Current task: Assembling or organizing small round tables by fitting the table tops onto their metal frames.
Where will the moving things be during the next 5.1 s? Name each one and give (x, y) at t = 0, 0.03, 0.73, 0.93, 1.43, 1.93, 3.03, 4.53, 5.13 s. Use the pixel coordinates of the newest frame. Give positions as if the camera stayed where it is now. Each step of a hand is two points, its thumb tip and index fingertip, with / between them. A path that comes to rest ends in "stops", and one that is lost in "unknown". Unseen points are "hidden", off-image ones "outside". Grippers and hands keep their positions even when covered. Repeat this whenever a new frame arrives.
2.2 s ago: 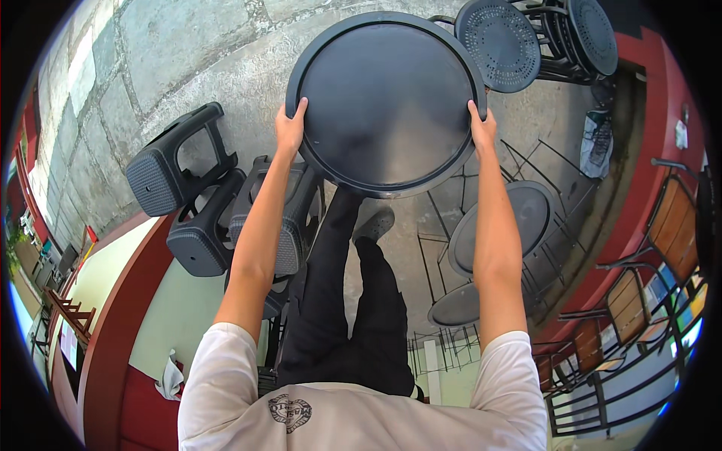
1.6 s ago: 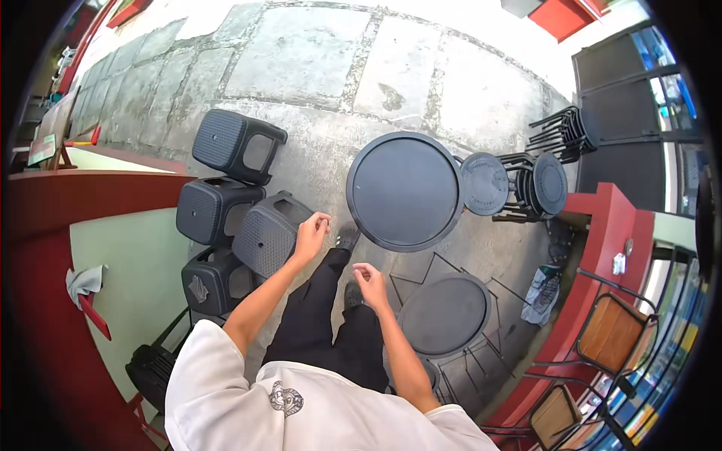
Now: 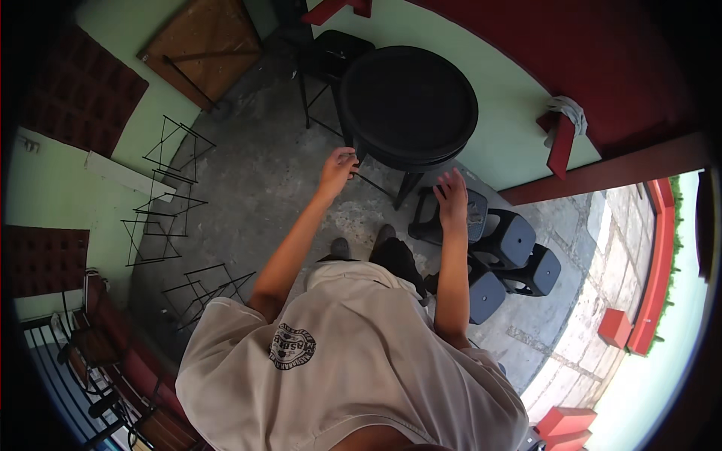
round black table top: (408, 104) (408, 104) (411, 101) (413, 95) (395, 69) (197, 224) (112, 303) (88, 185) (123, 195)
left hand: (355, 161)/(354, 156) (355, 154)/(353, 148) (345, 114)/(336, 121) (349, 99)/(344, 101) (343, 78)/(338, 77) (216, 249)/(216, 250) (158, 326)/(158, 328) (100, 217)/(101, 218) (111, 205)/(111, 210)
right hand: (455, 179)/(450, 173) (456, 173)/(453, 169) (448, 152)/(457, 157) (450, 149)/(458, 155) (466, 126)/(465, 130) (329, 161)/(320, 166) (188, 218)/(190, 225) (169, 145)/(173, 146) (173, 153)/(172, 146)

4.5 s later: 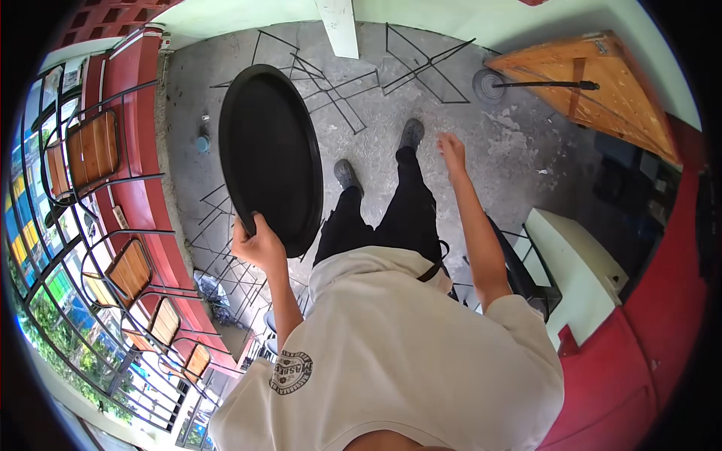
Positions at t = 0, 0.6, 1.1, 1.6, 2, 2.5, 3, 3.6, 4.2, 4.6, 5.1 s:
round black table top: (271, 160) (310, 176) (318, 219) (322, 272) (330, 286) (340, 295) (330, 284) (324, 267) (332, 269) (346, 264) (343, 266)
black metal wire table frame: (423, 69) (418, 72) (438, 102) (438, 177) (411, 191) (399, 199) (403, 197) (417, 195) (423, 199) (416, 198) (415, 194)
left hand: (252, 215)/(254, 222) (297, 241)/(290, 241) (309, 282)/(305, 281) (322, 312)/(325, 316) (336, 321)/(335, 321) (346, 330)/(345, 329) (331, 318)/(332, 319) (324, 299)/(328, 306) (337, 300)/(341, 305) (347, 295)/(350, 300) (344, 296)/(348, 301)
right hand: (439, 135)/(437, 138) (419, 76)/(428, 61) (436, 115)/(449, 108) (435, 200)/(448, 190) (405, 220)/(412, 207) (396, 228)/(397, 215) (410, 223)/(421, 220) (415, 224)/(428, 225) (426, 232)/(438, 239) (421, 230)/(433, 238) (419, 230)/(431, 237)

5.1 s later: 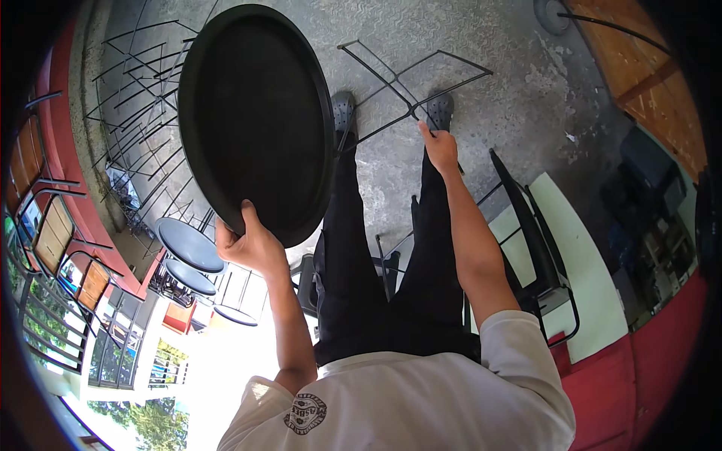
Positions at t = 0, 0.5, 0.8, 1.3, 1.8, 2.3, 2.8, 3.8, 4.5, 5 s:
round black table top: (256, 126) (260, 125) (259, 121) (247, 104) (256, 100) (250, 134) (343, 205) (450, 149) (444, 139) (448, 129)
black metal wire table frame: (407, 94) (409, 94) (411, 95) (421, 104) (418, 114) (401, 97) (434, 76) stops
left hand: (241, 202)/(248, 218) (246, 198)/(254, 219) (240, 192)/(247, 212) (222, 170)/(225, 180) (229, 164)/(231, 165) (226, 225)/(225, 224) (276, 333)/(268, 340) (372, 166)/(354, 158) (382, 142)/(345, 133) (374, 160)/(372, 162)
right hand: (420, 124)/(431, 145) (420, 125)/(431, 146) (421, 125)/(432, 147) (426, 129)/(434, 148) (429, 144)/(435, 166) (423, 138)/(428, 152) (486, 165)/(459, 147) (532, 151)/(544, 162) (530, 139)/(527, 143) (525, 131)/(520, 130)

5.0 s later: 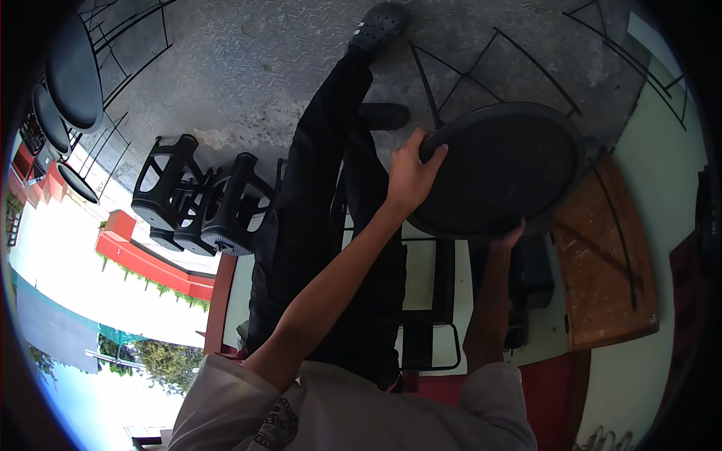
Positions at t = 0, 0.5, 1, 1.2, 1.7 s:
round black table top: (496, 170) (493, 170) (513, 172) (525, 173) (552, 172)
black metal wire table frame: (474, 77) (474, 77) (474, 77) (437, 80) (430, 87)
left hand: (445, 148)/(433, 142) (475, 128)/(461, 93) (557, 95)/(552, 93) (555, 103)/(545, 107) (543, 101)/(539, 105)
right hand: (523, 215)/(513, 204) (528, 221)/(522, 220) (551, 155)/(571, 151) (548, 155)/(569, 155) (555, 149)/(576, 149)

